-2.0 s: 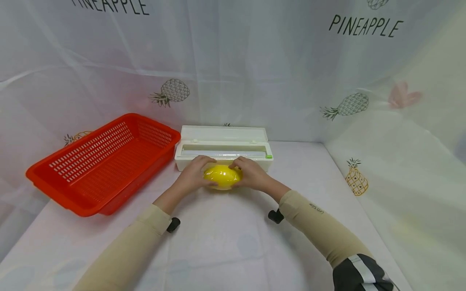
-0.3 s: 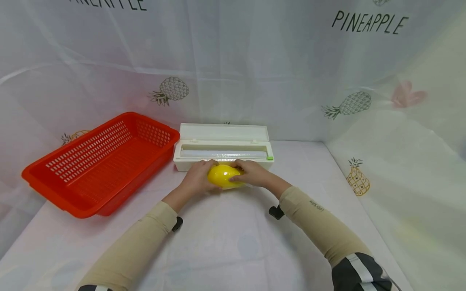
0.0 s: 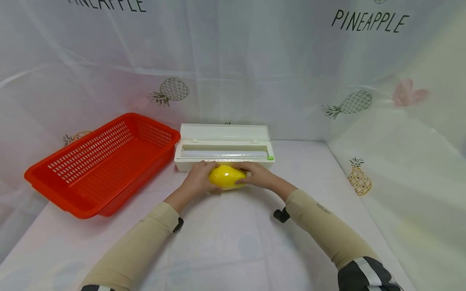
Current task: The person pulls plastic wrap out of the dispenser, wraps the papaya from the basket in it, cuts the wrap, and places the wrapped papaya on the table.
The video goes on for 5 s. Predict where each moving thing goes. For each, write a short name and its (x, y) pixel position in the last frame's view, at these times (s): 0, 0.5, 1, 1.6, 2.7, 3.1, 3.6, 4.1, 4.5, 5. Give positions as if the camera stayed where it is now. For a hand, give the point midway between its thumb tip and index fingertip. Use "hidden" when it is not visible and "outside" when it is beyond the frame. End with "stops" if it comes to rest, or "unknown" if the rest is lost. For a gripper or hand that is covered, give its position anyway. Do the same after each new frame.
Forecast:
clear plastic wrap sheet: (227, 175) (228, 175) (228, 176) (228, 175) (239, 168) stops
green slide cutter: (271, 158) (271, 158) (271, 158) (271, 158) (271, 158) (271, 158) (271, 156) (269, 156) (260, 156) (259, 155)
left hand: (221, 179) (221, 177) (222, 175) (220, 174) (261, 155) (268, 154) (273, 157) (268, 158) (260, 160) (260, 158)
right hand: (232, 177) (235, 175) (237, 174) (240, 176) (268, 158) stops

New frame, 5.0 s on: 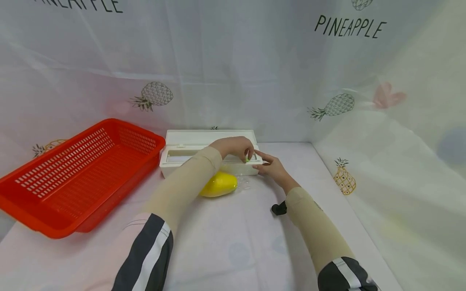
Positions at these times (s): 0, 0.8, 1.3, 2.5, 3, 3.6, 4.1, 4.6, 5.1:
green slide cutter: (247, 159) (246, 160) (245, 159) (213, 160) (195, 161) (164, 162) (164, 162) hidden hidden
left hand: (248, 163) (249, 162) (248, 163) (215, 165) (196, 166) (166, 168) (171, 163) (198, 172) (200, 171)

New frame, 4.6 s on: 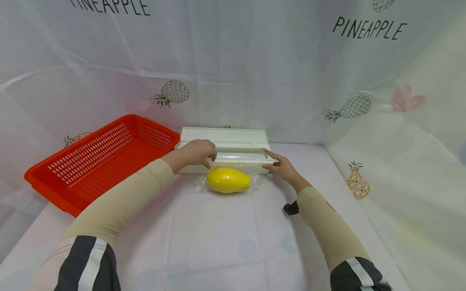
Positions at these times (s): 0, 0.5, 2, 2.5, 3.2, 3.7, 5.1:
left hand: (210, 167) (212, 167) (216, 165) (218, 164) (221, 175) (222, 176) (220, 185)
right hand: (265, 158) (266, 157) (234, 171) (234, 176) (236, 176) (238, 177) (235, 183)

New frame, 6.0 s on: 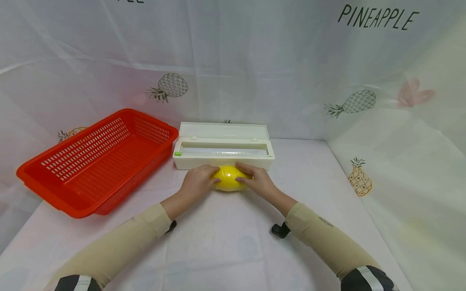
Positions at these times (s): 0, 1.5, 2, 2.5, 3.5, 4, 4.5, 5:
yellow papaya: (229, 178) (226, 186) (226, 186) (229, 190) (225, 194) stops
clear plastic wrap sheet: (229, 178) (226, 186) (226, 187) (228, 192) (226, 201) stops
left hand: (219, 177) (221, 181) (223, 181) (232, 187) (229, 192) stops
right hand: (235, 173) (231, 190) (236, 191) (241, 196) (240, 203) (237, 238) (244, 241) (244, 233)

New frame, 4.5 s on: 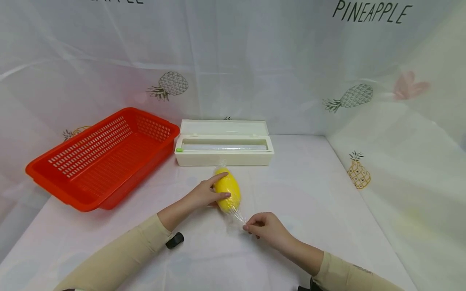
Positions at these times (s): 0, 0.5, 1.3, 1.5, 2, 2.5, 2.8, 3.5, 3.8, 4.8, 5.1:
clear plastic wrap sheet: (229, 196) (229, 196) (229, 197) (230, 197) (231, 197) (230, 197) (230, 196) (232, 197) (233, 196) (239, 191) (240, 191)
left hand: (230, 186) (230, 185) (231, 184) (231, 184) (233, 184) (233, 183) (233, 182) (233, 188) (236, 193) (234, 216) (237, 215)
right hand: (244, 232) (245, 225) (239, 229) (241, 228) (246, 231) (246, 230) (240, 226) (239, 225) (240, 224) (247, 208) (249, 203)

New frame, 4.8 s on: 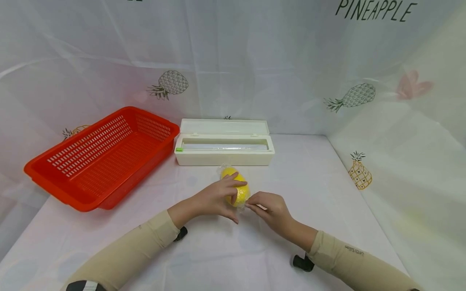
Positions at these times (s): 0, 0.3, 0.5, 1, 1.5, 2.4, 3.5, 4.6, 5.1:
left hand: (234, 217) (237, 216) (238, 214) (235, 211) (233, 207) stops
right hand: (247, 209) (249, 204) (250, 204) (256, 214) (246, 221) (248, 219) (248, 218) (248, 219) (252, 219)

